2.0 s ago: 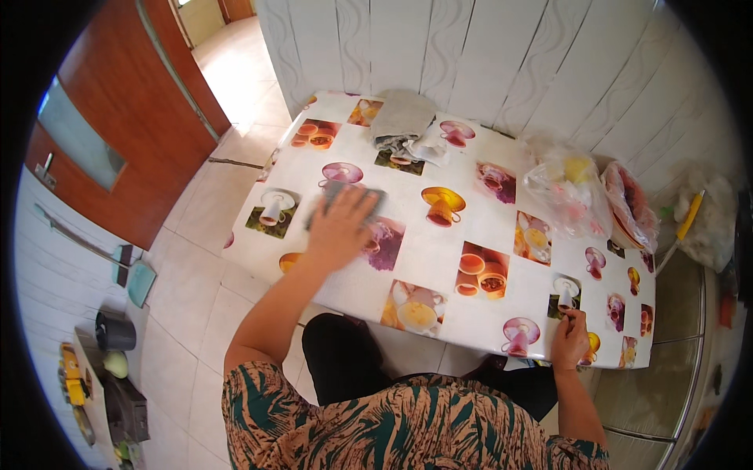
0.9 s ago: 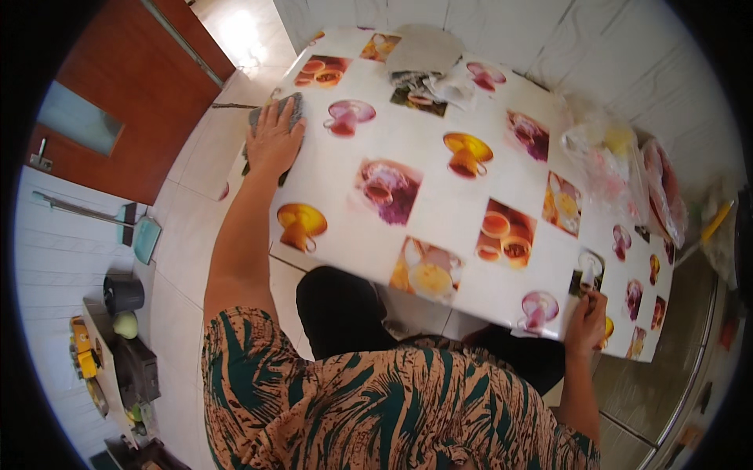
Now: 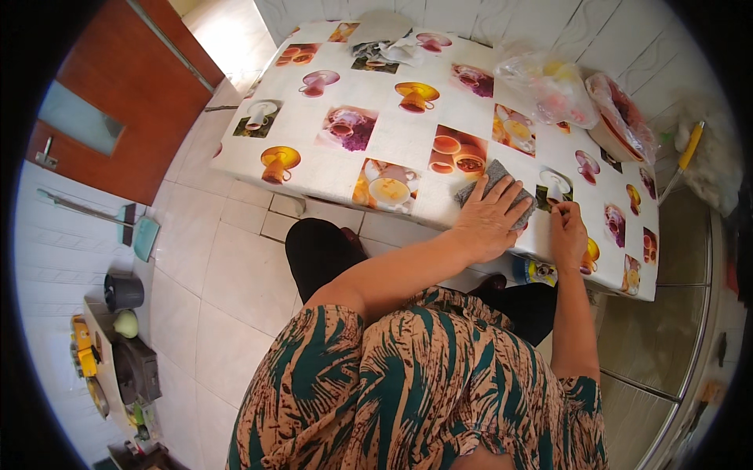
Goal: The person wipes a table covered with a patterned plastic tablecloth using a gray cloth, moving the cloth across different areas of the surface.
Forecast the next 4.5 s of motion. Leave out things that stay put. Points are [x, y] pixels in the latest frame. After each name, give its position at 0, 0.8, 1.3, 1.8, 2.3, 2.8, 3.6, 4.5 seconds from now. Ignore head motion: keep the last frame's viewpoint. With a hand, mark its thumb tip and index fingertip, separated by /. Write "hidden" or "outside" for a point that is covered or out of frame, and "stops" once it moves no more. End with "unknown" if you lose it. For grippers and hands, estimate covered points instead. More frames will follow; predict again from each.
gray cleaning cloth: [495, 196] [285, 140] [466, 189] [530, 198] [596, 243] [418, 138] [624, 271] [428, 84]
left hand: [515, 231]/[525, 197] [316, 140]/[296, 117] [426, 173]/[424, 140] [382, 165]/[379, 145] [384, 167]/[388, 157] [381, 173]/[385, 163] [388, 174]/[392, 165] [393, 183]/[398, 178]
right hand: [556, 211]/[559, 211] [522, 262]/[522, 254] [475, 218]/[480, 203] [493, 206]/[518, 175] [565, 237]/[594, 223] [389, 168]/[393, 127] [607, 249]/[625, 243] [404, 103]/[404, 75]

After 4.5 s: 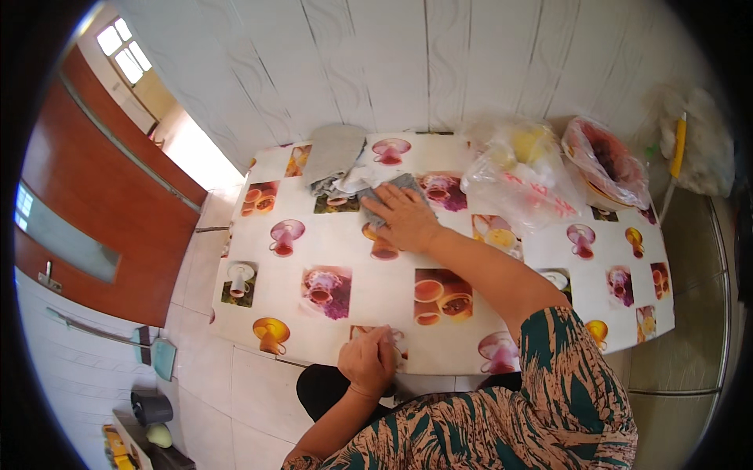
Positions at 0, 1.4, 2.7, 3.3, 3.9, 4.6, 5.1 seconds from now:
gray cleaning cloth: [394, 202] [620, 268] [616, 209] [652, 250] [593, 315] [649, 311] [550, 264]
left hand: [382, 335]/[386, 330] [374, 326]/[376, 317] [348, 330]/[343, 325] [341, 326]/[336, 323] [354, 317]/[355, 311] [370, 315]/[372, 308] [468, 322]/[471, 313]
right hand: [375, 232]/[367, 199] [588, 262]/[608, 245] [603, 219]/[605, 197] [638, 251]/[646, 237] [566, 329]/[583, 301] [625, 302]/[639, 286] [525, 286]/[534, 251]

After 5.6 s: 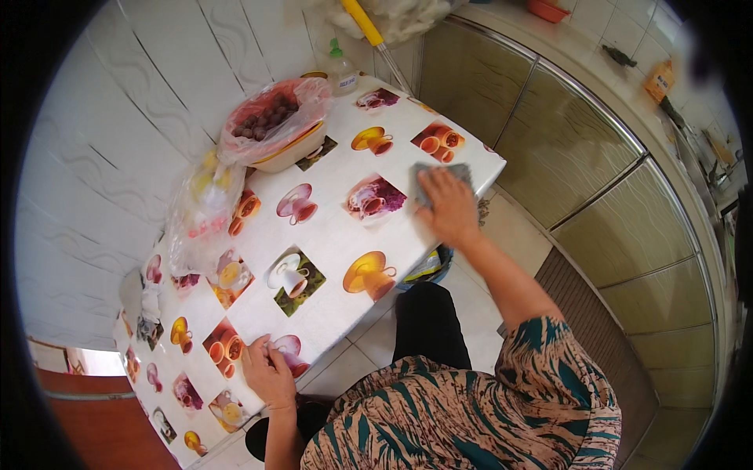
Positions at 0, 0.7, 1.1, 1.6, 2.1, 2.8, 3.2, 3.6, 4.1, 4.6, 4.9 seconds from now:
gray cleaning cloth: [441, 188] [391, 224] [406, 208] [415, 204] [348, 281] [347, 261] [382, 181] [371, 199] [309, 195] [443, 182] [403, 214]
right hand: [417, 210]/[423, 175] [381, 246]/[370, 211] [396, 228]/[384, 195] [409, 226]/[397, 194] [351, 317]/[328, 283] [342, 292]/[322, 258] [371, 203]/[369, 170] [361, 229]/[357, 190] [306, 223]/[290, 194] [427, 205]/[430, 172] [403, 246]/[391, 202]

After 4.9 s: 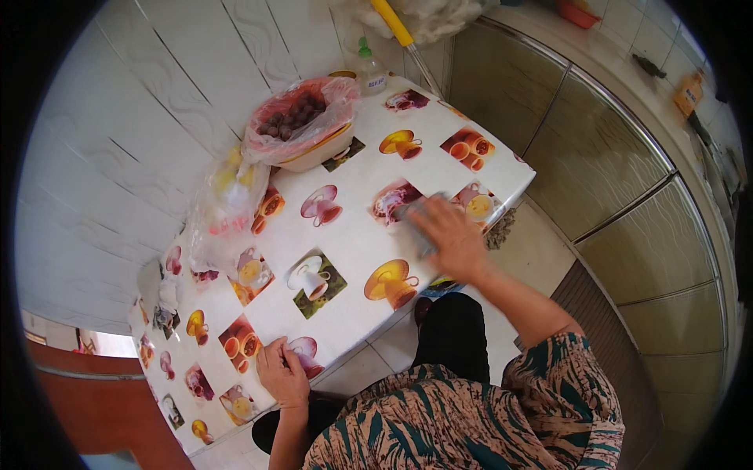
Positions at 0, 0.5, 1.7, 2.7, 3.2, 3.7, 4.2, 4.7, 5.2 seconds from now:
gray cleaning cloth: [429, 221] [415, 189] [490, 150] [461, 219] [285, 369] [467, 224] [283, 271] [412, 154] [344, 315]
left hand: [286, 348]/[284, 343] [286, 353]/[283, 348] [290, 351]/[287, 344] [232, 390]/[226, 382] [230, 390]/[232, 382] [235, 392]/[237, 387] [235, 392]/[240, 389] [236, 394]/[239, 389] [234, 385]/[238, 379]
right hand: [427, 253]/[418, 209] [411, 218]/[399, 179] [480, 165]/[483, 138] [437, 240]/[440, 210] [304, 380]/[269, 380] [469, 248]/[445, 220] [305, 293]/[267, 277] [405, 176]/[403, 146] [356, 339]/[326, 313]

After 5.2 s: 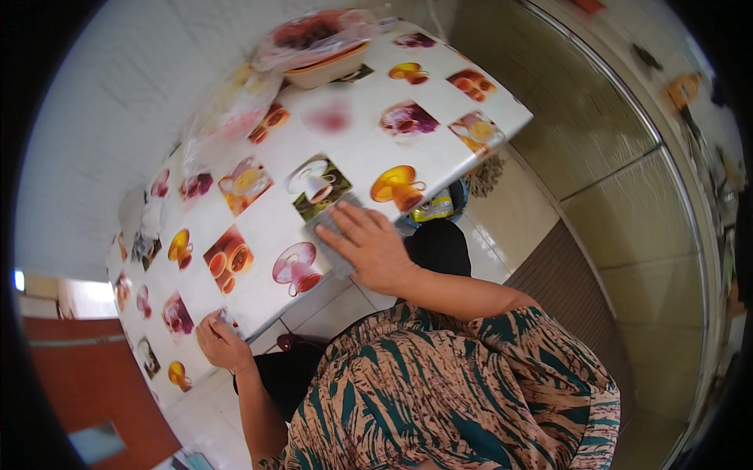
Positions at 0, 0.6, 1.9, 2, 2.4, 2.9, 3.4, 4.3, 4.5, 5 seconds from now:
gray cleaning cloth: [341, 233] [451, 141] hidden hidden [513, 167] [464, 235] [510, 179] [466, 227] [477, 214] [477, 212]
left hand: [212, 319]/[216, 314] [199, 317]/[197, 313] [423, 233]/[429, 178] [424, 231]/[430, 178] [422, 228]/[430, 174] [423, 228]/[429, 174] [420, 227]/[428, 174] [426, 228]/[432, 172] [426, 225]/[434, 170] [416, 229]/[427, 175]
right hand: [351, 263]/[323, 226] [441, 163]/[448, 132] [470, 198]/[459, 203] [469, 203]/[459, 208] [509, 162]/[503, 155] [474, 224]/[460, 230] [514, 173]/[507, 171] [470, 216]/[462, 213] [478, 205]/[468, 206] [476, 204]/[470, 201]

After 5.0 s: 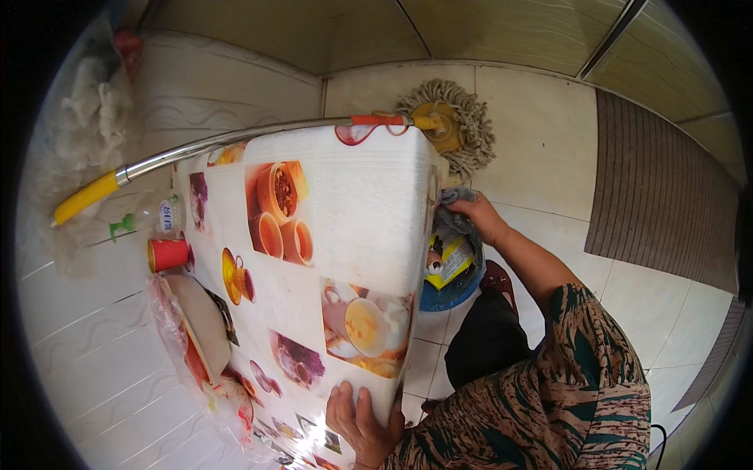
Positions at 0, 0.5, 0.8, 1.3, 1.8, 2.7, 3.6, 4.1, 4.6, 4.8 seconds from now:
gray cleaning cloth: [455, 210] [461, 177] [486, 153] [457, 343] [369, 446] [380, 436] [380, 437] [402, 411] hidden hidden
left hand: [391, 406]/[359, 391] [397, 405]/[365, 390] [400, 394]/[372, 374] [388, 356]/[368, 337] [374, 456]/[372, 441] [376, 440]/[374, 436] [375, 430]/[376, 440] [385, 401]/[384, 407] [392, 368]/[389, 368] [390, 371]/[388, 370]
right hand: [448, 204]/[440, 201] [456, 176]/[457, 179] [492, 149]/[479, 143] [465, 353]/[457, 323] [358, 449]/[353, 436] [365, 446]/[343, 447] [369, 450]/[344, 447] [371, 452]/[345, 446] stops

